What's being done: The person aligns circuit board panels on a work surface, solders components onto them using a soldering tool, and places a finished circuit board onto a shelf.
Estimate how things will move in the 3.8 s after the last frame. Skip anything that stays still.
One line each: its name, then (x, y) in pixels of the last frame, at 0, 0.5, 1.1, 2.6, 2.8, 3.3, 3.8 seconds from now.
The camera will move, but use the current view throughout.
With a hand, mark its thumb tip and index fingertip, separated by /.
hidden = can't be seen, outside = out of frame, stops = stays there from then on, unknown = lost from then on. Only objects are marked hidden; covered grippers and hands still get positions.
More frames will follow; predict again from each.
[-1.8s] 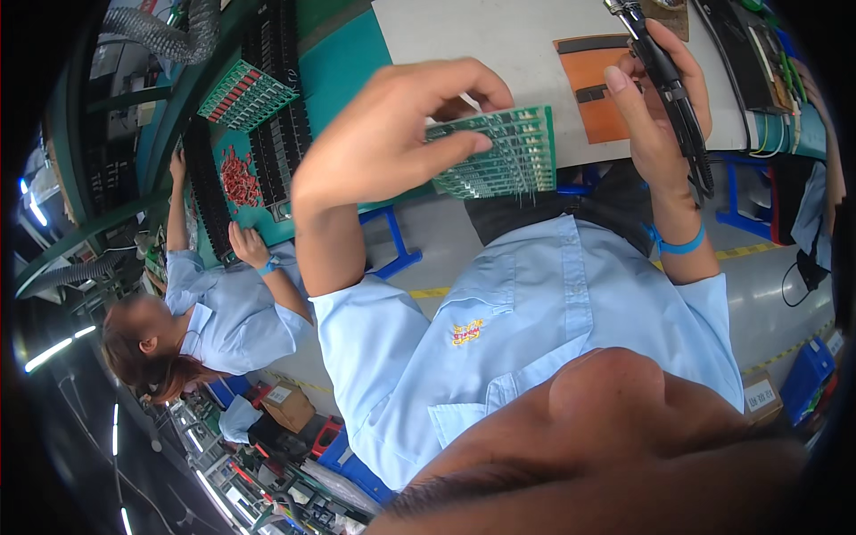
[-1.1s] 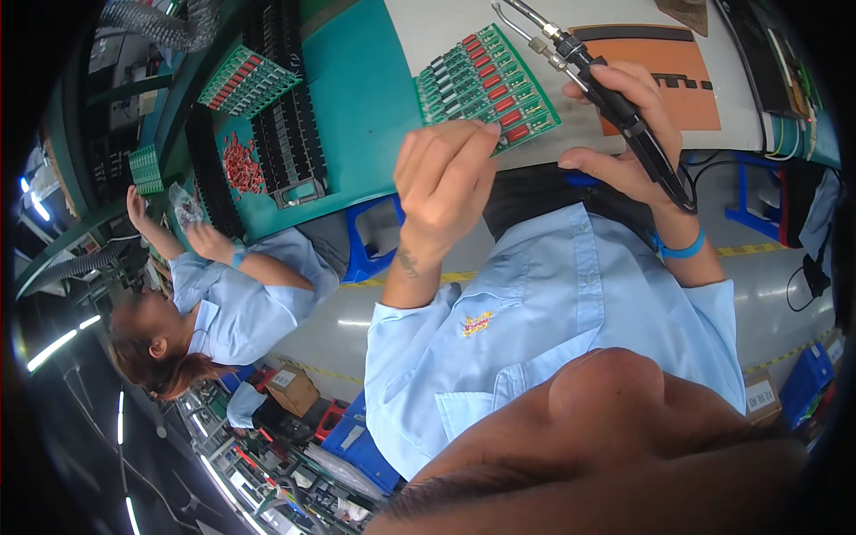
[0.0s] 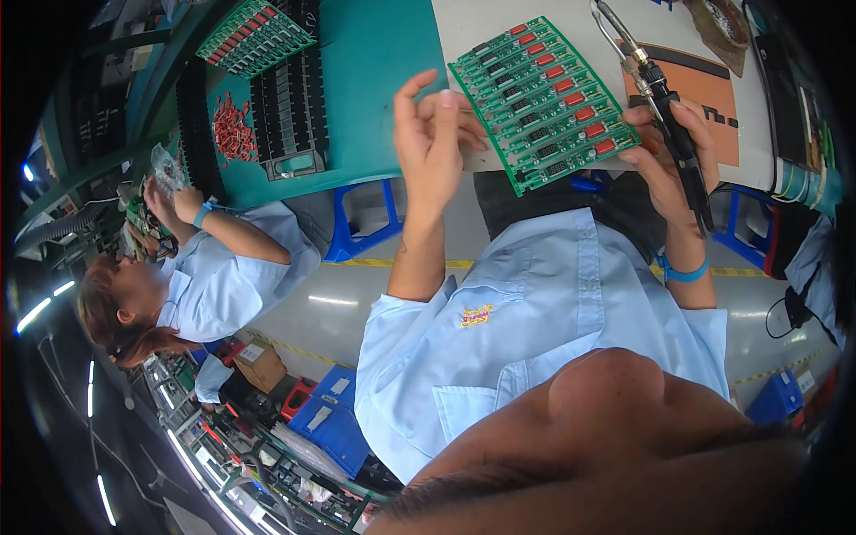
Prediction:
green circuit board panel: (543, 104) (535, 84) (530, 81) outside outside outside hidden
black soldering gun: (665, 110) (677, 114) (677, 112) (739, 125) (763, 136) (754, 136) (754, 139)
left hand: (468, 106)/(437, 74) (474, 118)/(417, 80) (475, 131)/(414, 92) (359, 46)/(330, 31) outside outside outside
right hand: (622, 153)/(661, 102) (633, 145)/(672, 100) (633, 142)/(669, 98) (673, 139)/(722, 108) (701, 137)/(748, 115) (709, 132)/(748, 117) (733, 127)/(754, 117)

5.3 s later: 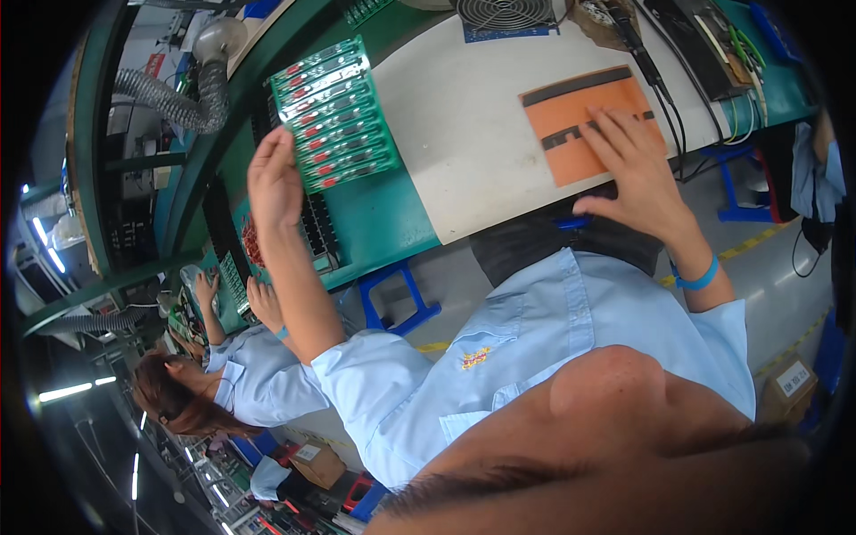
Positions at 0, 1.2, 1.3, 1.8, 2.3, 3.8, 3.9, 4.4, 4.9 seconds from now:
green circuit board panel: (333, 115) (449, 144) (479, 123) (503, 118) (499, 112) (563, 119) (574, 124) (533, 159) (532, 165)
orange backing plate with gray underside: (590, 124) (546, 91) (540, 96) (554, 94) (547, 84) (570, 126) (581, 132) (575, 171) (565, 179)
left hand: (284, 140)/(289, 126) (485, 135)/(478, 117) (489, 134)/(482, 116) (503, 133)/(492, 111) (504, 136)/(493, 115) (519, 157)/(486, 139) (520, 155)/(500, 135) (492, 111)/(522, 106) (507, 126)/(523, 112)
right hand: (597, 177)/(587, 125) (563, 101)/(567, 52) (568, 100)/(571, 54) (584, 94)/(582, 49) (589, 92)/(591, 47) (614, 132)/(612, 115) (624, 126)/(626, 112) (601, 149)/(583, 149) (594, 181)/(570, 169)

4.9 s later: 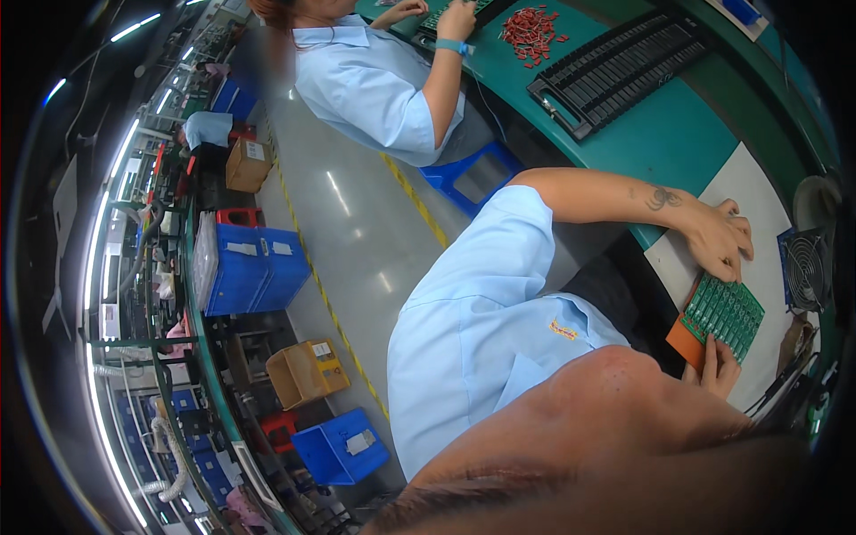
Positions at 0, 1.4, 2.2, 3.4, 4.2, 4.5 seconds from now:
green circuit board panel: (724, 314) (734, 310) (746, 306) (734, 286) stops
black soldering gun: (786, 379) (786, 379) (786, 379) (763, 415) (760, 426) (753, 427)
orange backing plate with gray underside: (698, 334) (706, 323) (722, 311) stops
left hand: (727, 274)/(732, 281) (735, 277)/(746, 271) (744, 316)/(772, 301) (740, 326)/(760, 312) (742, 329)/(759, 315) (747, 323)/(766, 311)
right hand: (696, 357)/(709, 337) (687, 336)/(714, 325) (706, 360)/(725, 362) (750, 419)/(759, 420) (743, 445)/(754, 438) (745, 421)/(754, 430)

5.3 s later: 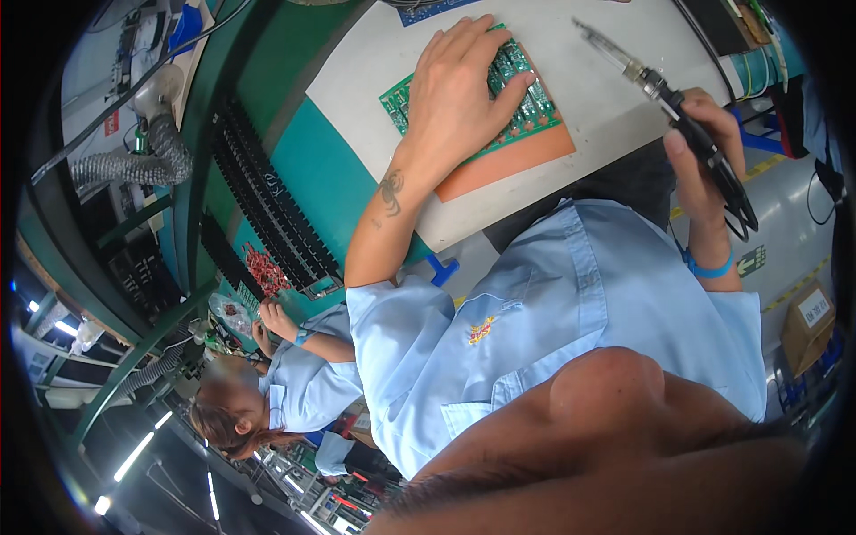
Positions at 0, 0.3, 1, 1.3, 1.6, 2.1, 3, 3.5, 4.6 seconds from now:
black soldering gun: (679, 118) (634, 126) (622, 117) (622, 117) (628, 114) (632, 124) (606, 121) hidden (588, 126)
left hand: (526, 79)/(506, 38) (521, 76)/(505, 42) (528, 81)/(506, 43) (529, 80)/(509, 43) (530, 80)/(510, 42) (522, 74)/(500, 29) (510, 93)/(492, 60) (506, 89)/(487, 56) (495, 91)/(477, 63)
right hand: (662, 129)/(682, 91) (624, 151)/(619, 114) (620, 148)/(609, 113) (621, 148)/(609, 112) (624, 147)/(613, 108) (632, 156)/(625, 118) (608, 149)/(594, 114) unknown

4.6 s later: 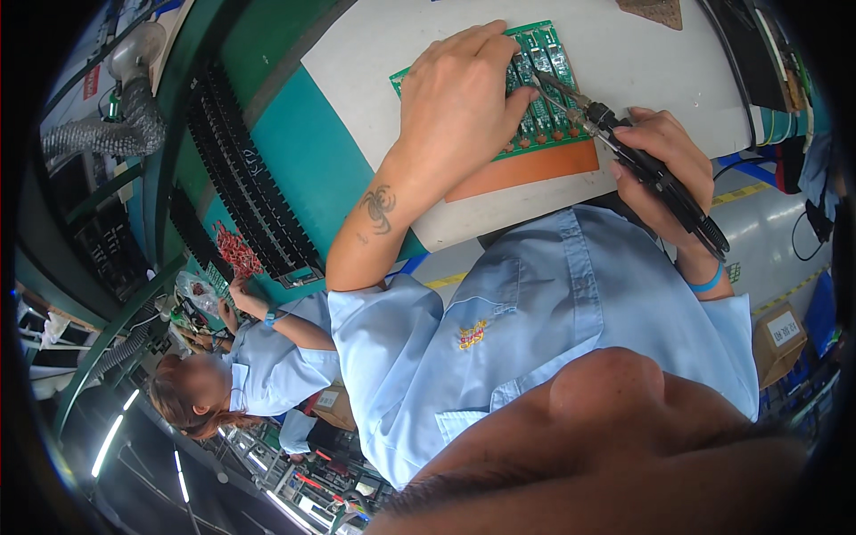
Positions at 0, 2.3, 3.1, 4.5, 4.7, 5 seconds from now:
black soldering gun: (629, 150) (629, 156) (734, 96) (717, 96) (723, 88) (722, 63)
left hand: (520, 86)/(507, 53) (506, 95)/(492, 60) (505, 96)/(492, 62) unknown
right hand: (620, 170)/(614, 132) (617, 177)/(613, 140) (708, 90)/(731, 67) (693, 102)/(710, 69) (693, 90)/(714, 60) (678, 62)/(702, 30)

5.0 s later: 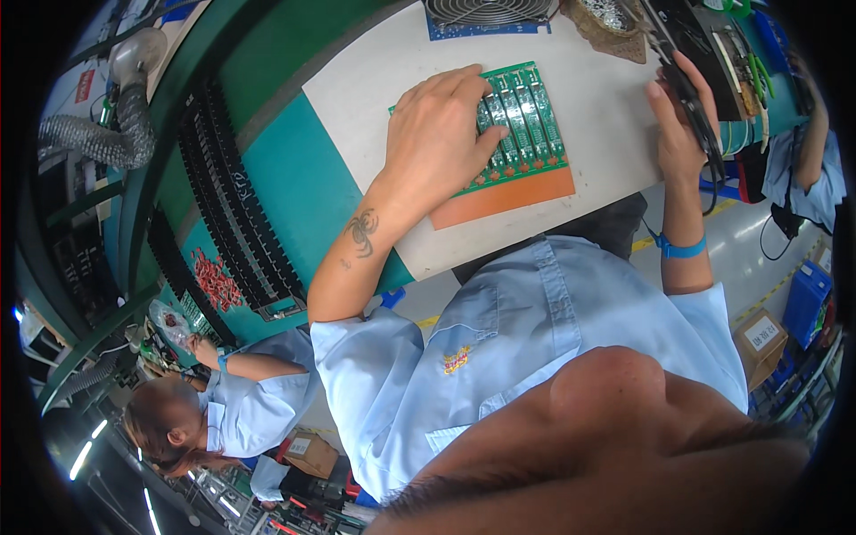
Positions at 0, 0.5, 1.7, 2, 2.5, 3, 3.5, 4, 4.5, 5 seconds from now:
black soldering gun: (682, 87) (599, 177) (607, 179) (604, 178) (587, 176) (584, 173) (594, 178) (584, 179) (571, 174) (574, 172)
left hand: (488, 125)/(479, 97) (490, 121)/(479, 99) (487, 123)/(479, 92) (487, 128)/(476, 90) (477, 125)/(468, 88) (479, 121)/(467, 84) (473, 123)/(466, 88) (461, 131)/(458, 97) stops
right hand: (643, 91)/(664, 60) (595, 198)/(587, 164) (600, 202)/(594, 165) (598, 203)/(589, 167) (582, 195)/(570, 160) (580, 194)/(569, 158) (589, 201)/(581, 164) (580, 201)/(568, 165) (571, 193)/(556, 161) (572, 194)/(556, 159)

